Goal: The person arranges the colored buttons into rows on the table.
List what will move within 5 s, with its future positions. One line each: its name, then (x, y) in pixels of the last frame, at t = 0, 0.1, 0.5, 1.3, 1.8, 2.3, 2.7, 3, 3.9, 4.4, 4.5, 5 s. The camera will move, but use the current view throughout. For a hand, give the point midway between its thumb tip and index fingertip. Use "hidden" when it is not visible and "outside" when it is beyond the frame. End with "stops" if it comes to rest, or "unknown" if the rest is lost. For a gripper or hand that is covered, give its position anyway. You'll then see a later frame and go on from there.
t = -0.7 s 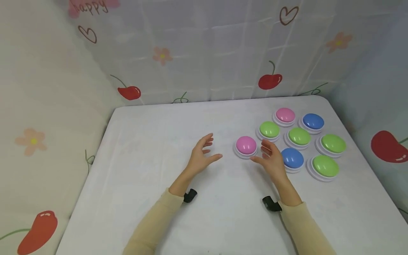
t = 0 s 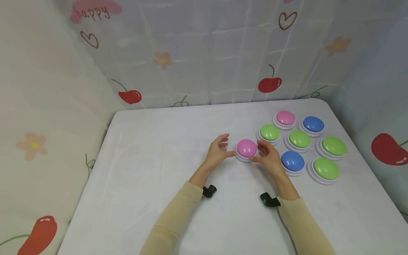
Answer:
pink button with white base: (247, 149) (247, 149) (247, 149) (246, 151) (234, 143) (206, 132) (183, 130) (174, 130) (170, 138) stops
left hand: (234, 143) (235, 144) (241, 147) (243, 150) (231, 142) (203, 132) (181, 131) (171, 132) (167, 140) (166, 140) (165, 140) (197, 136)
right hand: (256, 149) (256, 150) (255, 150) (254, 152) (242, 143) (214, 131) (191, 129) (180, 130) (177, 137) (178, 137) (181, 137) (214, 157)

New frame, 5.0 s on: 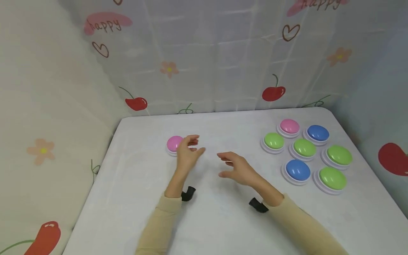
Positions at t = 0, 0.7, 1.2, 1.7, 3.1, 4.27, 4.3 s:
blue button with white base: (297, 171) (297, 171) (297, 170) (297, 171) (278, 168) (217, 142) (216, 142)
left hand: (203, 143) (252, 160) (260, 169) (263, 173) (259, 167) (214, 143) (212, 143)
right hand: (220, 164) (303, 170) (307, 174) (305, 173) (284, 169) (223, 142) (221, 142)

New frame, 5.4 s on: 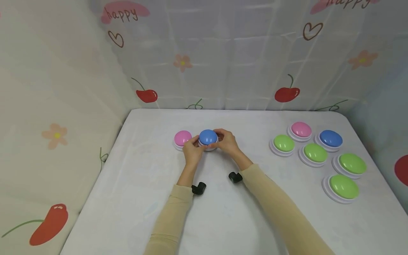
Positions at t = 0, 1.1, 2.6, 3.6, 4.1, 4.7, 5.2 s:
green button with white base: (283, 145) (283, 145) (283, 145) (284, 144) (283, 143) (265, 144) (248, 145)
left hand: (204, 141) (204, 141) (243, 157) (249, 162) (248, 159) (250, 143) (242, 145)
right hand: (213, 138) (212, 139) (282, 142) (289, 145) (288, 144) (270, 145) (252, 145)

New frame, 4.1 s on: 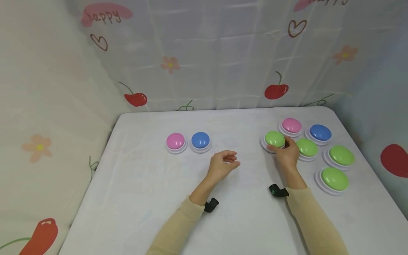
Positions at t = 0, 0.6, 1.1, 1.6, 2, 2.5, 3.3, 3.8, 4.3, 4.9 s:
green button with white base: (274, 140) (256, 142) (240, 144) (228, 140) stops
left hand: (240, 158) (242, 142) (234, 144) (225, 143) (223, 143) (224, 144) (225, 147) (257, 160) (261, 163) (268, 172)
right hand: (279, 141) (262, 143) (244, 144) (233, 140) (230, 140) (229, 140) (240, 141) (289, 154) (349, 171) (341, 178)

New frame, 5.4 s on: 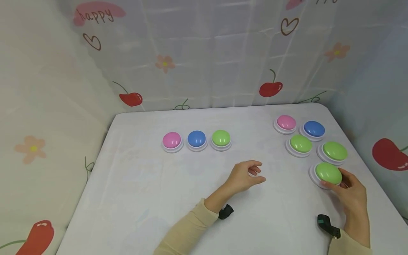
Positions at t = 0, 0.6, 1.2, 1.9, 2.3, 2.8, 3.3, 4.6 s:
green button with white base: (328, 174) (306, 161) (268, 150) (255, 140) (250, 137) (246, 138) stops
left hand: (265, 172) (268, 162) (262, 150) (250, 142) (247, 141) (246, 143) (246, 144) (259, 170)
right hand: (334, 174) (311, 160) (272, 149) (258, 139) (253, 136) (250, 137) (250, 137) (303, 145)

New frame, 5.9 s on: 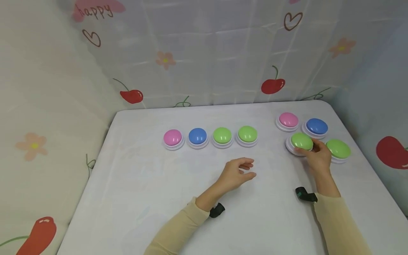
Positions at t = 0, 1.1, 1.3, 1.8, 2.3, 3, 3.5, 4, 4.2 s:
green button with white base: (301, 143) (236, 164) (224, 165) (194, 162) (173, 162) stops
left hand: (256, 167) (230, 164) (220, 166) (191, 162) (170, 163) (166, 164) (166, 164) (168, 156) (196, 160)
right hand: (305, 143) (240, 164) (228, 165) (198, 161) (177, 161) (174, 162) (174, 163) (196, 165) (227, 163)

